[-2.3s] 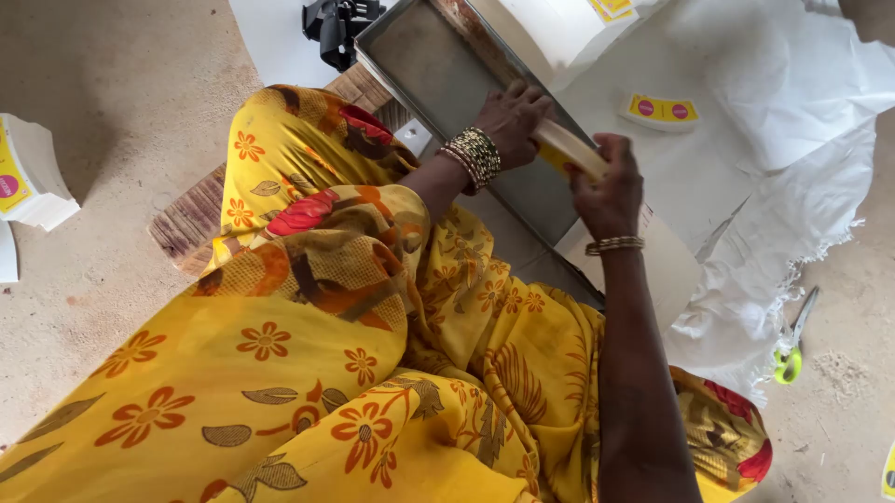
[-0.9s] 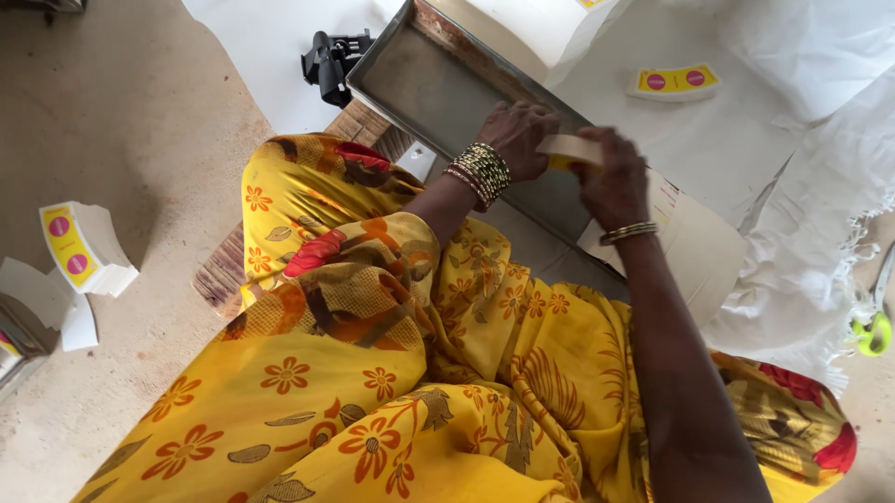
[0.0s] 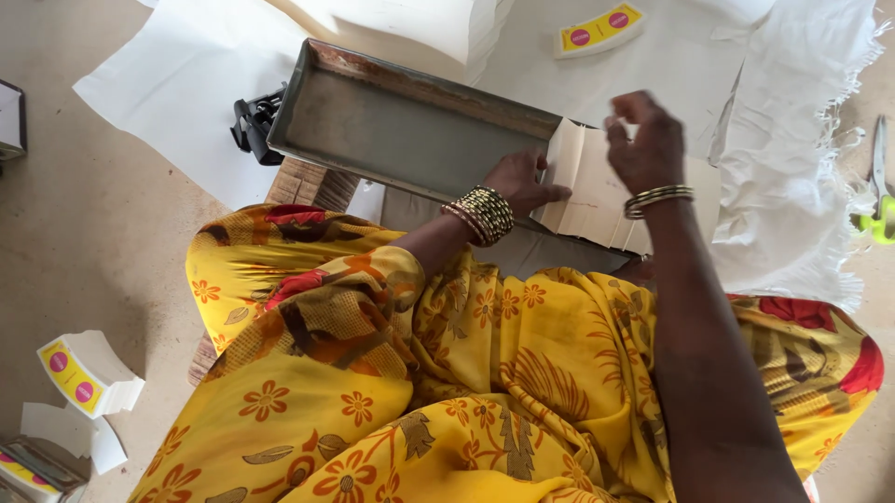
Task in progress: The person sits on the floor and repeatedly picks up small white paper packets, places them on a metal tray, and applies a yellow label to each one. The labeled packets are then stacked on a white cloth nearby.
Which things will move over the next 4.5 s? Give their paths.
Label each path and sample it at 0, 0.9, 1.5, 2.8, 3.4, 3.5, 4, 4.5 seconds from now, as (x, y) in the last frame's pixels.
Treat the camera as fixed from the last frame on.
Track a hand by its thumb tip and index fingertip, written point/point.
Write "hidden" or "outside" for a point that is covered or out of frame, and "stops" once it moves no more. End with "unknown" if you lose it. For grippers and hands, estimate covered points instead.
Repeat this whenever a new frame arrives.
stack of yellow printed paper cup blanks: (600, 31) (600, 31) (600, 31) (596, 42) (595, 41) (594, 42) (595, 33) (539, 55)
left hand: (568, 195)/(539, 169) (566, 234)/(540, 162) (561, 244)/(543, 138) (548, 184)/(534, 154) (541, 187)/(530, 163) (542, 189)/(530, 166) (543, 182)/(527, 166) (515, 98)/(495, 87)
right hand: (611, 121)/(620, 101) (575, 133)/(586, 116) (568, 127)/(576, 104) (616, 67)/(597, 22) (604, 74)/(611, 22) (605, 77)/(607, 20) (600, 70)/(613, 17) (548, 33)/(528, 41)

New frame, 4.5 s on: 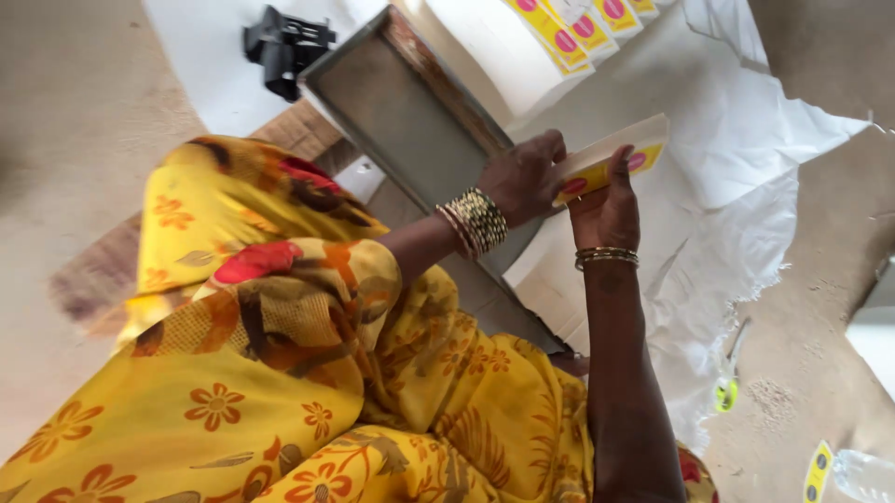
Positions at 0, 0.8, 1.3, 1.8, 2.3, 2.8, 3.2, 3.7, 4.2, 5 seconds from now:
stack of yellow printed paper cup blanks: (608, 162) (533, 206) (561, 208) (534, 212) (566, 213) (561, 228) (565, 226) (562, 245) (573, 232) hidden
left hand: (568, 182)/(554, 158) (500, 193)/(522, 160) (522, 212)/(527, 180) (499, 187)/(519, 165) (522, 209)/(535, 179) (523, 224)/(529, 202) (531, 232)/(521, 225) (560, 254)/(525, 243) (569, 265)/(547, 239) (540, 115)/(518, 88)
right hand: (633, 153)/(603, 141) (524, 216)/(545, 197) (564, 201)/(599, 178) (528, 224)/(545, 201) (566, 215)/(590, 197) (560, 226)/(569, 215) (620, 219)/(642, 210) (601, 203)/(607, 205) (588, 192)/(596, 175) (611, 194)/(651, 172)

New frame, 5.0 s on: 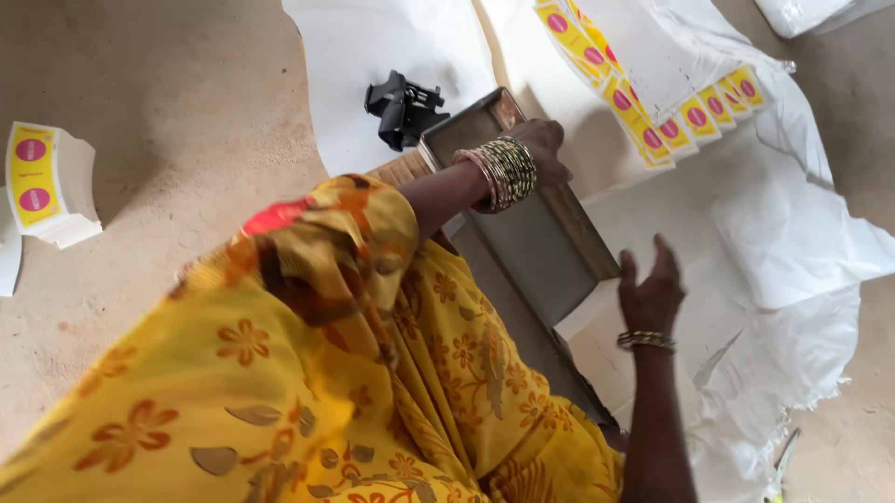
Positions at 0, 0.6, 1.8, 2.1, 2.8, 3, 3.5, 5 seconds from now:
thin stack of paper cup blanks: (636, 120) (636, 120) (623, 76) (625, 83) (689, 188) (633, 222) (531, 227) (560, 230)
left hand: (566, 181)/(548, 159) (649, 33)/(659, 12) (632, 27)/(645, 6) (646, 36)/(631, 47) (633, 53)/(653, 33) (600, 209)/(600, 167) (502, 215)/(529, 192) (566, 251)/(553, 237)
right hand: (622, 254)/(658, 239) (606, 142)/(632, 110) (640, 71)/(651, 62) (629, 96)/(637, 88) (690, 174)/(697, 155) (648, 213)/(643, 199) (534, 247)/(553, 237) (535, 268)/(556, 267)

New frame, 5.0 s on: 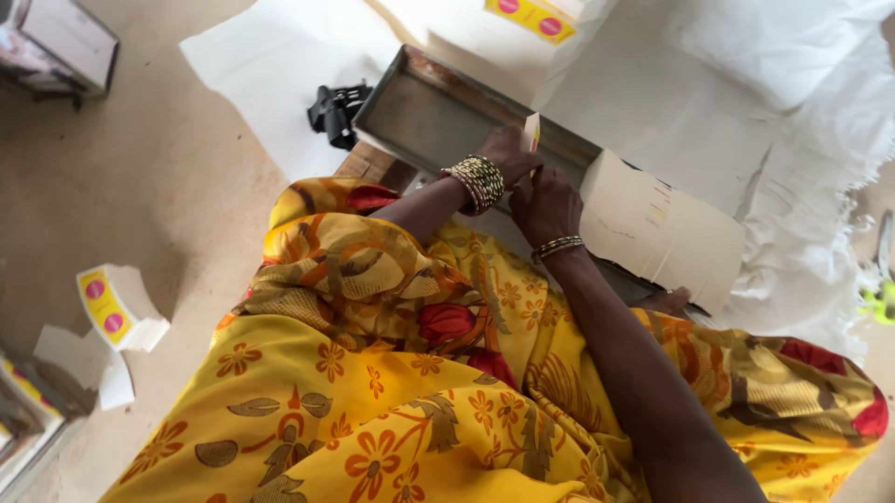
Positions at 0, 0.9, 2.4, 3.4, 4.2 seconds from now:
thin stack of paper cup blanks: (531, 141) (587, 183) hidden hidden hidden
left hand: (539, 158)/(524, 152) (589, 229)/(574, 199) outside outside outside
right hand: (515, 190)/(538, 179) (646, 181)/(651, 181) outside outside outside

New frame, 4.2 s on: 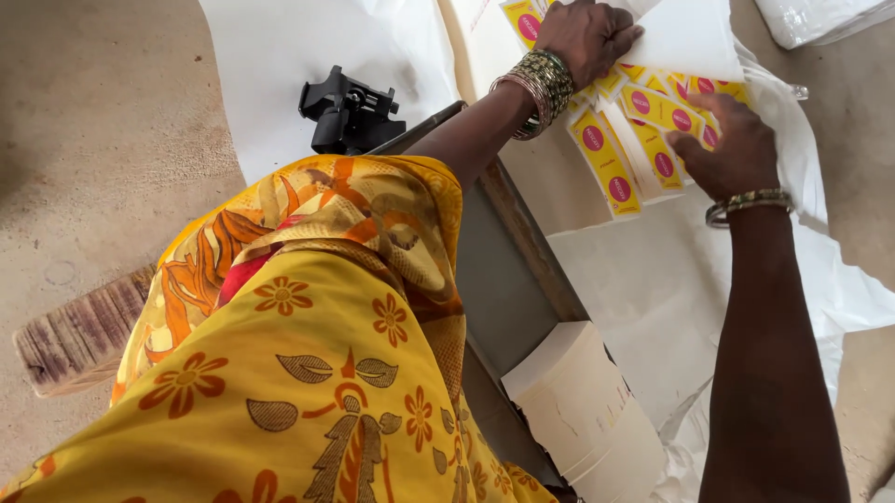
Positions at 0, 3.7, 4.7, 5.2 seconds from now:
thick loose bunch of paper cup blanks: (668, 115) hidden (644, 145) (620, 130)
white paper cover sheet: (682, 39) hidden (761, 74) (713, 86)
right hand: (683, 132)/(695, 108) (616, 181)/(645, 143) (645, 149)/(658, 143) (618, 152)/(636, 134)

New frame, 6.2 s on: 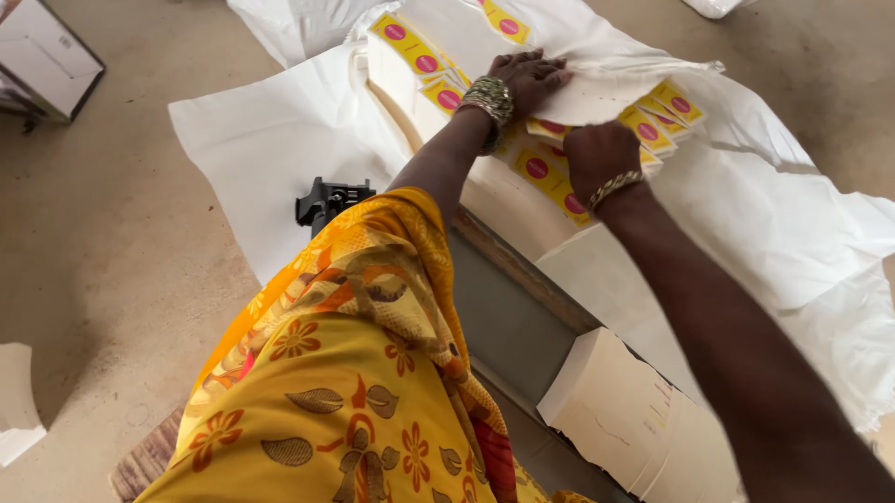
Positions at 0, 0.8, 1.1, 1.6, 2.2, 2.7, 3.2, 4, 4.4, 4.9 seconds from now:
thick loose bunch of paper cup blanks: (562, 136) (660, 197) (638, 220) (629, 247) (600, 242) (593, 268) (474, 167) (538, 228) (534, 239) (524, 255)
white paper cover sheet: (598, 89) (530, 104) (530, 104) (530, 104) (530, 104) (530, 104) (530, 104) (530, 104) hidden hidden
left hand: (567, 80)/(569, 66) (539, 76)/(552, 57) (523, 76)/(538, 119) (564, 207)/(569, 197) (559, 192)/(575, 195) (531, 286)/(528, 245) (482, 169)/(506, 157) (543, 238)/(547, 199) (534, 252)/(534, 209) (494, 266)/(504, 236)
right hand: (579, 154)/(584, 153) (651, 206)/(674, 201) (652, 233)/(651, 203) (648, 260)/(652, 241) (602, 247)/(608, 227) (576, 256)/(621, 236) (847, 332)/(837, 341) (604, 216)/(611, 178) (525, 253)/(553, 227) (516, 276)/(543, 260)

